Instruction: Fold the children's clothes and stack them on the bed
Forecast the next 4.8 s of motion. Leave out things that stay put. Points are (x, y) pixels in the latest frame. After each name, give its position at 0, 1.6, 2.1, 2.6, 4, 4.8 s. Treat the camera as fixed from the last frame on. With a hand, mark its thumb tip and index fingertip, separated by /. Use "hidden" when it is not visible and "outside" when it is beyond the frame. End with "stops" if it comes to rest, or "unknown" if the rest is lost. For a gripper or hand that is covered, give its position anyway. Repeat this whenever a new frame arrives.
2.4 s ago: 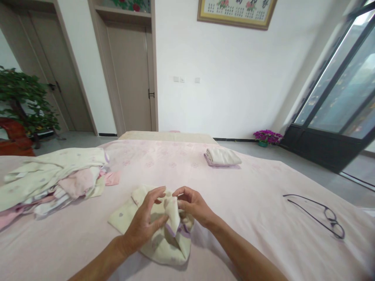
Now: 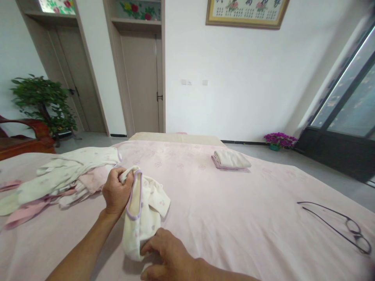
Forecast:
cream child's shirt with purple collar: (145, 212) (181, 212) (185, 200) (184, 207) stops
left hand: (131, 172)/(125, 172) (156, 162)/(155, 158) (160, 162)/(160, 158) (179, 181)/(176, 173) stops
right hand: outside/(141, 255) (227, 155)/(227, 158) (217, 160)/(217, 161) (231, 188)/(227, 175) (241, 175)/(239, 172) (238, 184)/(243, 178)

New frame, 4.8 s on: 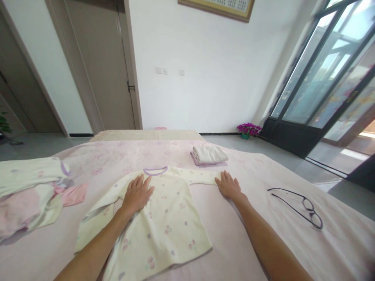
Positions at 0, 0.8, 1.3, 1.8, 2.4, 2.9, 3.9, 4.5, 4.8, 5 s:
left hand: (152, 188)/(149, 178) (123, 195)/(128, 183) (83, 205)/(92, 196) (73, 208)/(90, 199) (124, 186)/(120, 180) (149, 184)/(146, 173) outside (134, 226)/(141, 214) (149, 220)/(145, 203) (146, 226)/(142, 207)
right hand: (216, 179)/(221, 173) (204, 180)/(208, 172) (204, 179)/(208, 172) (204, 179)/(208, 172) (204, 179)/(208, 172) (204, 179)/(208, 172) (197, 219)/(201, 222) (183, 213)/(182, 201) (158, 221)/(163, 200) (175, 211)/(182, 193)

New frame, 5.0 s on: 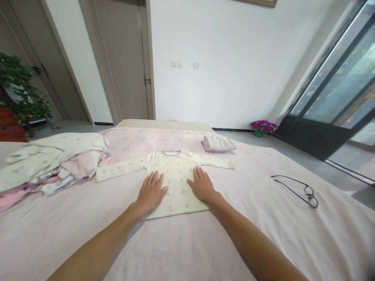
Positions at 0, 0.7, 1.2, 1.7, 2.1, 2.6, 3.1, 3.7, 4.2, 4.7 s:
right hand: (188, 180)/(194, 170) (179, 161)/(183, 155) (179, 156)/(184, 151) (167, 157)/(167, 149) (158, 159)/(159, 151) (180, 170)/(184, 161) (190, 172)/(192, 165) stops

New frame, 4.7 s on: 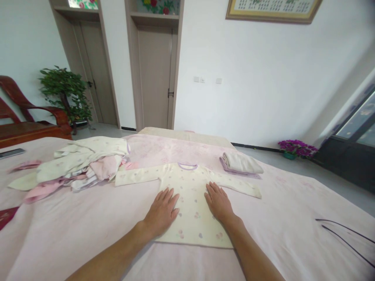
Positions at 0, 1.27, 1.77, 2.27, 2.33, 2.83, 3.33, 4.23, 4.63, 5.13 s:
right hand: (207, 194)/(207, 185) (207, 194)/(207, 185) (207, 194)/(207, 185) (168, 195)/(172, 178) (160, 195)/(168, 175) (182, 171)/(183, 164) (198, 162)/(197, 157) (196, 194)/(187, 190) (190, 205)/(183, 200) (179, 212)/(180, 211)

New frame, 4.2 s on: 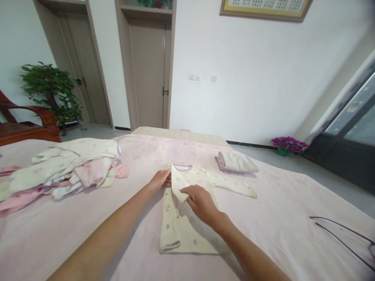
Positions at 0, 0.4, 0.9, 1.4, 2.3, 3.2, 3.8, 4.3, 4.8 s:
right hand: (190, 198)/(181, 193) (184, 209)/(176, 205) (172, 218)/(172, 217) (175, 231)/(173, 225) (183, 220)/(175, 211) (193, 191)/(191, 194) (200, 188)/(196, 188) (197, 189)/(194, 190) (192, 195)/(189, 195)

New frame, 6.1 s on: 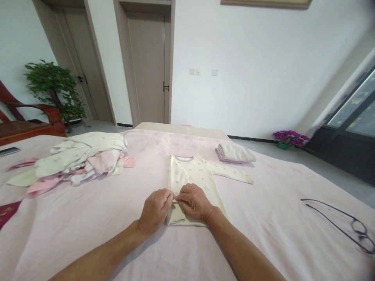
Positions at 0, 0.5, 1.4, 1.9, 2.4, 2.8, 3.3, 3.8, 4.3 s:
cream child's shirt with purple collar: (193, 188) (192, 189) (193, 189) (192, 189) (191, 189) (180, 190) stops
left hand: (172, 196)/(175, 200) (176, 170)/(176, 163) (182, 169)/(178, 160) (171, 164)/(167, 159) (172, 161)/(172, 162) (162, 160)/(161, 159) (175, 193)/(174, 180) (170, 206)/(175, 189) (183, 204)/(189, 201)
right hand: (182, 203)/(176, 202) (176, 206)/(174, 203) (176, 208)/(177, 206) (171, 225)/(171, 210) (173, 211)/(171, 210) (146, 217)/(150, 206) (178, 213)/(176, 192) (219, 178)/(216, 171) (234, 174)/(235, 174)

